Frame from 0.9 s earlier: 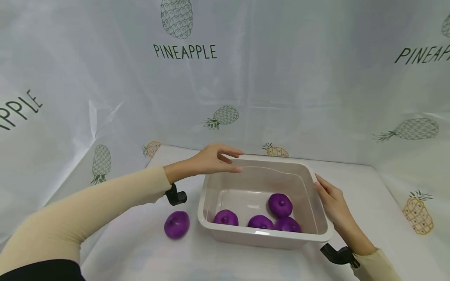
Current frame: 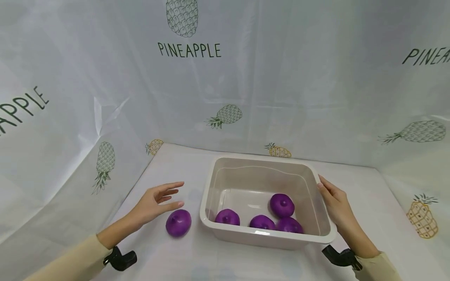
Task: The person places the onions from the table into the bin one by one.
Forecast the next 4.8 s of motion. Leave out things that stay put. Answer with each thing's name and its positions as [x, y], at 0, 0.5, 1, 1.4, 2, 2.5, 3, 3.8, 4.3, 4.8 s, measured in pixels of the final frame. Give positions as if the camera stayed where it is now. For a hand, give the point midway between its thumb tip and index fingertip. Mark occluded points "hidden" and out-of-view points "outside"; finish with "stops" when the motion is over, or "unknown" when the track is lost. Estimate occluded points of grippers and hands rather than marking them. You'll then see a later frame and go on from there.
purple onion: [179, 223] [179, 223] [179, 223] [177, 224] [178, 223] [175, 216] [171, 190] [216, 158] [247, 160] [258, 179]
left hand: [181, 195] [176, 214] [180, 218] [180, 223] [182, 224] [177, 216] [169, 191] [213, 157] [247, 160] [262, 185]

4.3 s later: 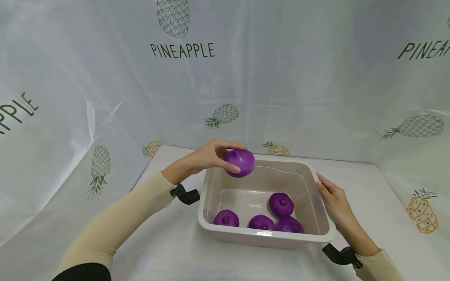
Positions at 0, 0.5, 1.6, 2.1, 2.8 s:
purple onion: [239, 162] [252, 181] [257, 198] [255, 201] [256, 202]
left hand: [244, 161] [259, 185] [264, 205] stops

